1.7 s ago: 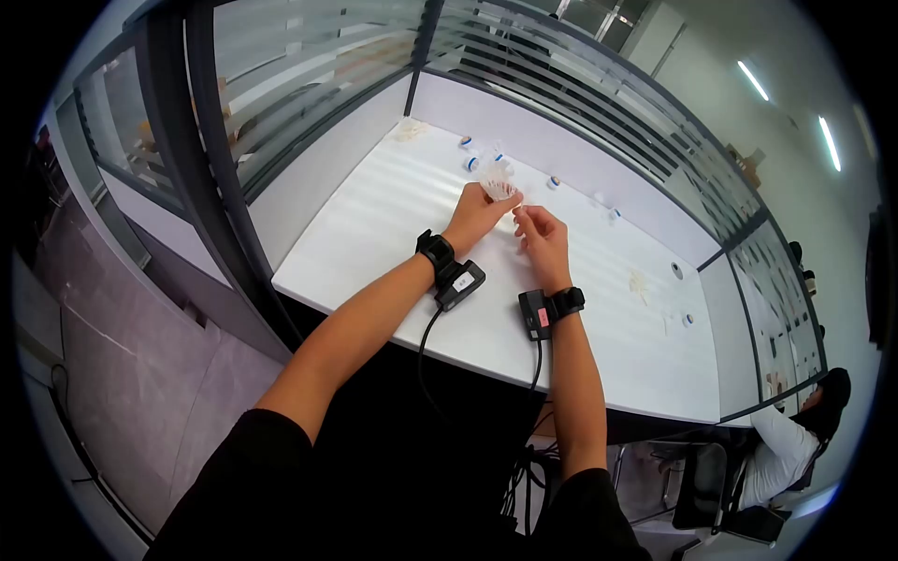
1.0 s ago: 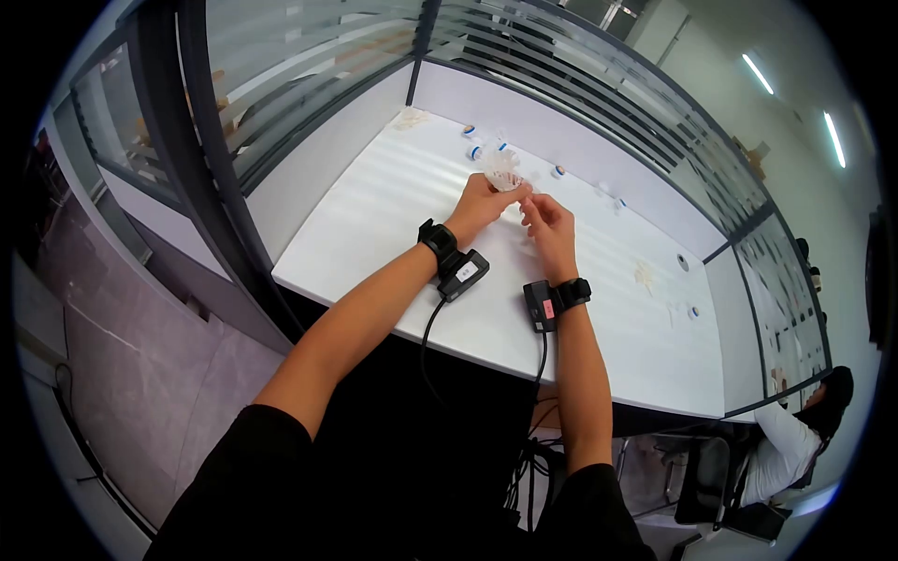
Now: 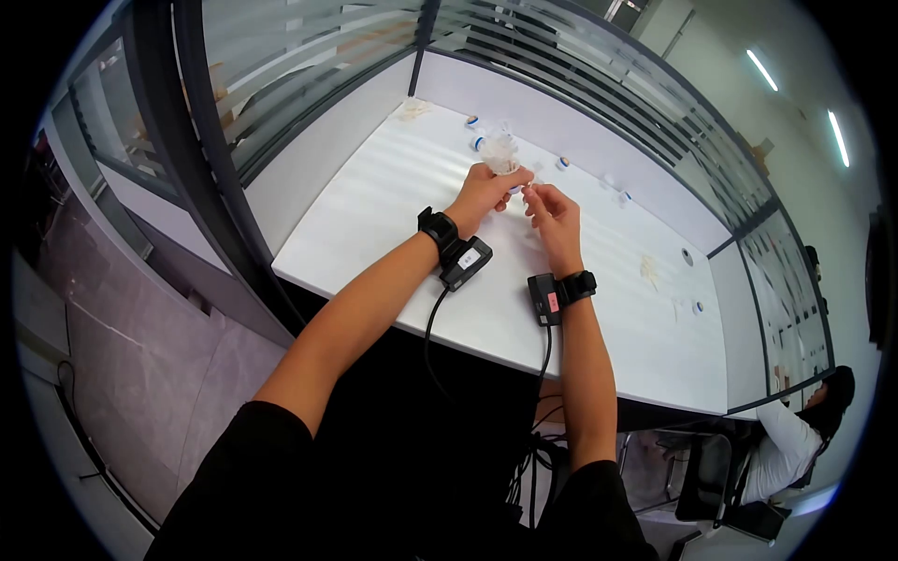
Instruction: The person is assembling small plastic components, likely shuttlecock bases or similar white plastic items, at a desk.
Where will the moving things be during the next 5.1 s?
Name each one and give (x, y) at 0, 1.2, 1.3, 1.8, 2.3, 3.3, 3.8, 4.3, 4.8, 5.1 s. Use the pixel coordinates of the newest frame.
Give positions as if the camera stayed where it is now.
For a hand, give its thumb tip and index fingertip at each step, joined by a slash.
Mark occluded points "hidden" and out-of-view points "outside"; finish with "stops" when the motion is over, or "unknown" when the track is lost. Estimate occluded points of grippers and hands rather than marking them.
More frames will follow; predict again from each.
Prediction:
white feather shuttlecock: (500, 158) (501, 159) (499, 157) (503, 158) (502, 157) (509, 161) (511, 164) (514, 167) (513, 169) (515, 175)
left hand: (528, 174)/(524, 180) (529, 175)/(527, 179) (526, 170)/(524, 176) (527, 170)/(520, 180) (526, 167)/(520, 177) (532, 176)/(528, 176) (531, 184)/(532, 172) (532, 186)/(532, 177) (526, 183)/(525, 179) (507, 180)/(519, 171)

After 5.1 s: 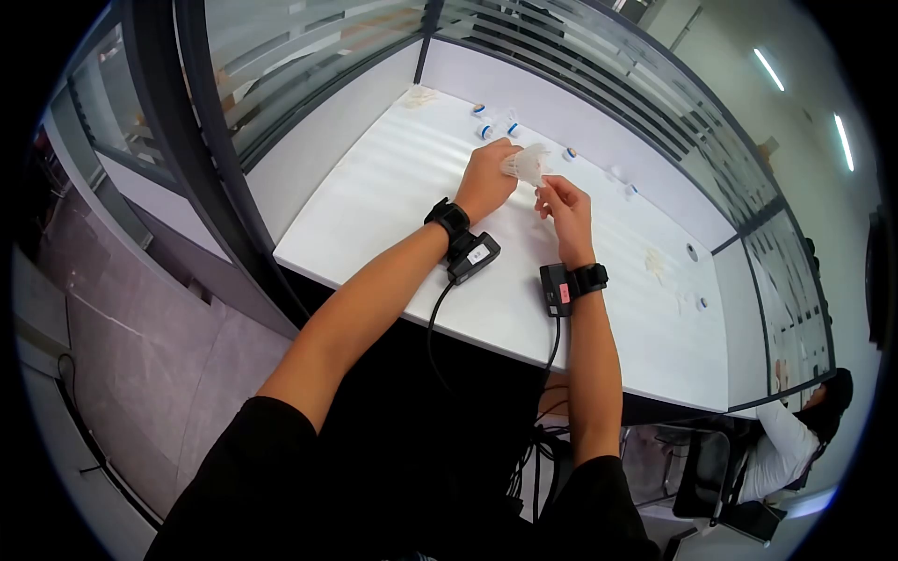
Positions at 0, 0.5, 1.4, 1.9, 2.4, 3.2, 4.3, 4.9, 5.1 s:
white feather shuttlecock: (525, 164) (526, 164) (512, 142) (505, 141) (520, 155) (510, 142) (506, 139) (515, 140) (522, 151)
left hand: (517, 169)/(529, 161) (511, 169)/(527, 156) (539, 157)/(534, 164) (536, 156)/(531, 159) (545, 175)/(539, 176) (539, 162)/(531, 165) (536, 159)/(528, 161) (543, 157)/(531, 162) (546, 170)/(537, 173)

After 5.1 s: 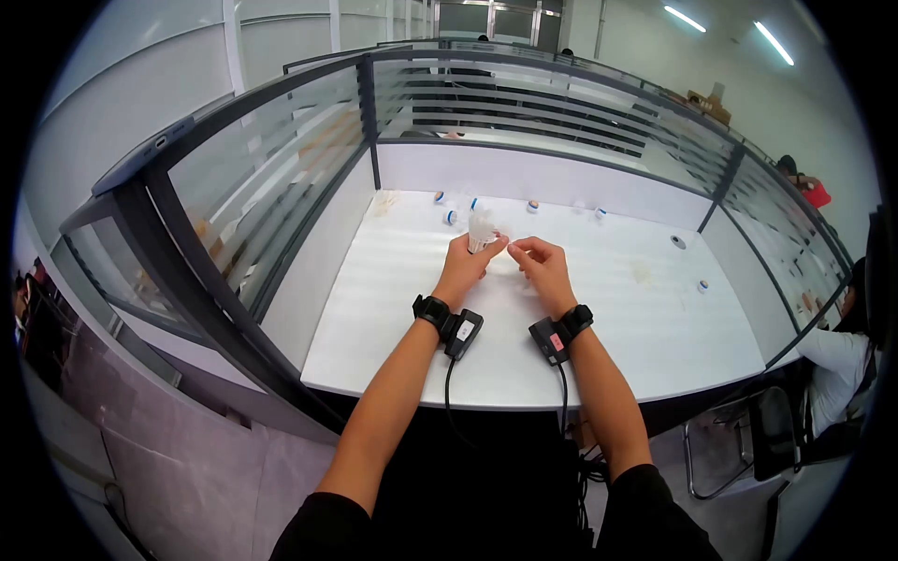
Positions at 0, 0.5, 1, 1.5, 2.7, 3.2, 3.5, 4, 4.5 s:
white feather shuttlecock: (480, 230) (462, 226) (468, 229) (469, 229) (489, 233) (501, 228) (503, 234) (501, 240) (502, 242)
single white feather: (507, 237) (503, 239) (503, 240) (504, 238) (532, 225) (544, 218) (547, 222) (535, 225) (529, 228)
left hand: (505, 240)/(500, 243) (491, 230)/(489, 234) (499, 238)/(495, 241) (500, 237)/(495, 241) (502, 232)/(493, 237) (505, 240)/(506, 246) (505, 251)/(507, 239) (509, 260)/(506, 236) (509, 263)/(503, 245)
right hand: (511, 249)/(510, 252) (509, 253)/(508, 256) (508, 252)/(508, 255) (508, 253)/(507, 256) (527, 234)/(526, 237) (535, 231)/(529, 232) (533, 231)/(528, 227) (524, 236)/(521, 234) (521, 238)/(521, 236)

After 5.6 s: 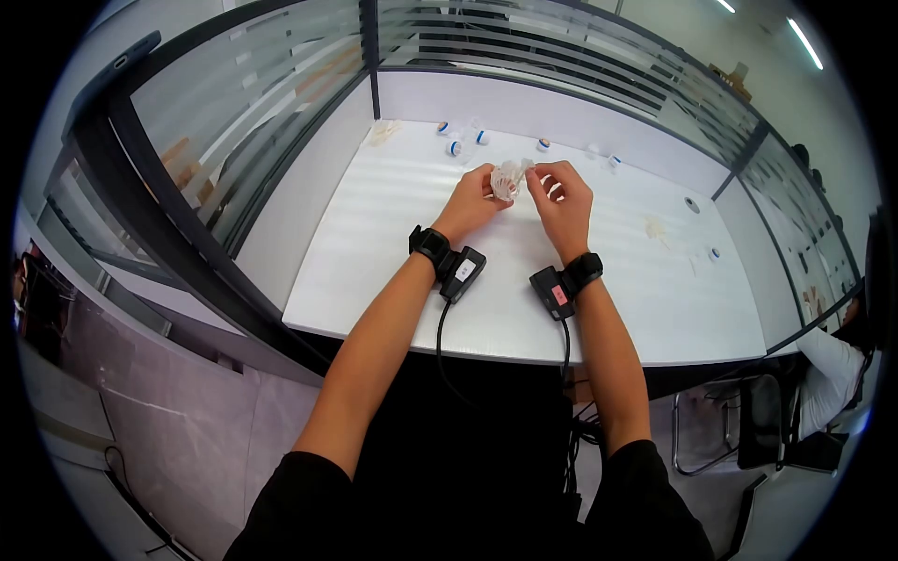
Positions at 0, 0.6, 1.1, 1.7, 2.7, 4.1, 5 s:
single white feather: (526, 167) (531, 170) (529, 175) (528, 175) (528, 176) (545, 178) hidden
left hand: (512, 204)/(510, 180) (512, 204)/(510, 181) (513, 205)/(511, 180) (513, 204)/(509, 180) (511, 207)/(503, 185) (509, 197)/(497, 177) (508, 196)/(487, 177)
right hand: (529, 175)/(532, 174) (529, 176)/(536, 174) (525, 180)/(531, 179) (525, 179)/(529, 178) (526, 179)/(530, 179) (553, 191)/(555, 185) (551, 198)/(562, 183)

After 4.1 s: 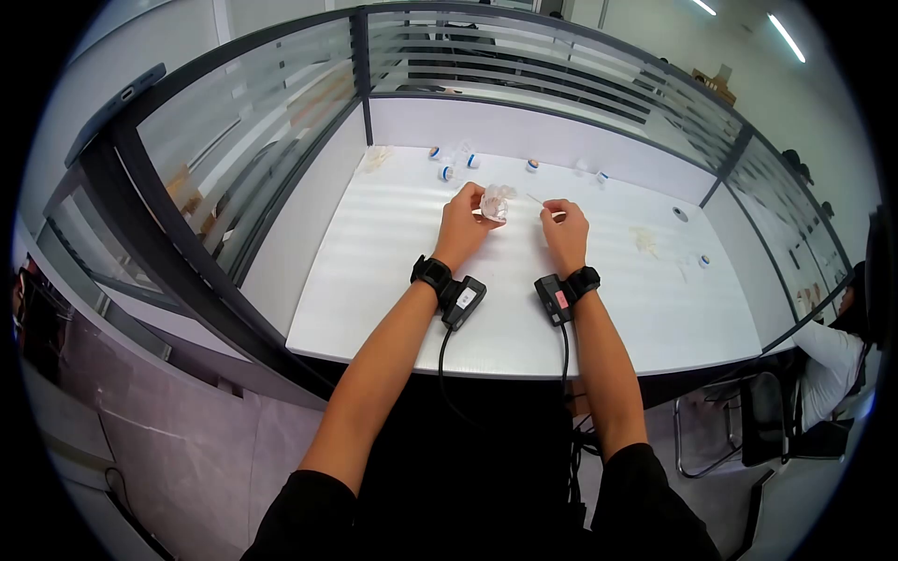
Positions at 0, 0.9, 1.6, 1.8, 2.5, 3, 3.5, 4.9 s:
white feather shuttlecock: (494, 205) (484, 201) (485, 198) (488, 193) (484, 185) (489, 182) (496, 185) (497, 188)
left hand: (503, 220)/(490, 201) (502, 219)/(481, 201) (506, 215)/(485, 201) (507, 214)/(486, 200) (497, 205)/(485, 194) (499, 199)/(491, 196) (506, 206)/(494, 202) (503, 211)/(495, 200)
right hand: (545, 211)/(546, 205) (543, 218)/(553, 202) (560, 197)/(561, 197) (566, 200)/(561, 192) (541, 204)/(538, 195) (537, 200)/(534, 193) (537, 193)/(537, 185) (536, 191)/(540, 188)

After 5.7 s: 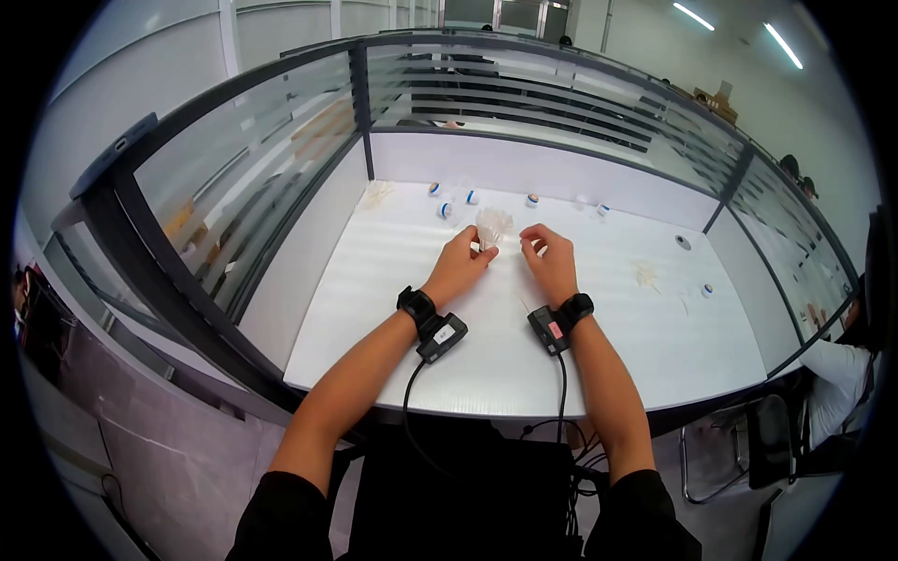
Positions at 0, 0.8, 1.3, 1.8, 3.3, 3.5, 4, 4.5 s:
white feather shuttlecock: (492, 229) (527, 288) (517, 270) (501, 246) (490, 239) (491, 239) (479, 229) (468, 214)
single white feather: (525, 241) hidden hidden (521, 251) (510, 240) stops
left hand: (496, 251)/(487, 242) (522, 304)/(523, 280) (510, 280)/(513, 264) (503, 262)/(498, 247) (492, 253)/(486, 237) (493, 255)/(487, 238) (491, 242)/(483, 236) (491, 226)/(482, 238)

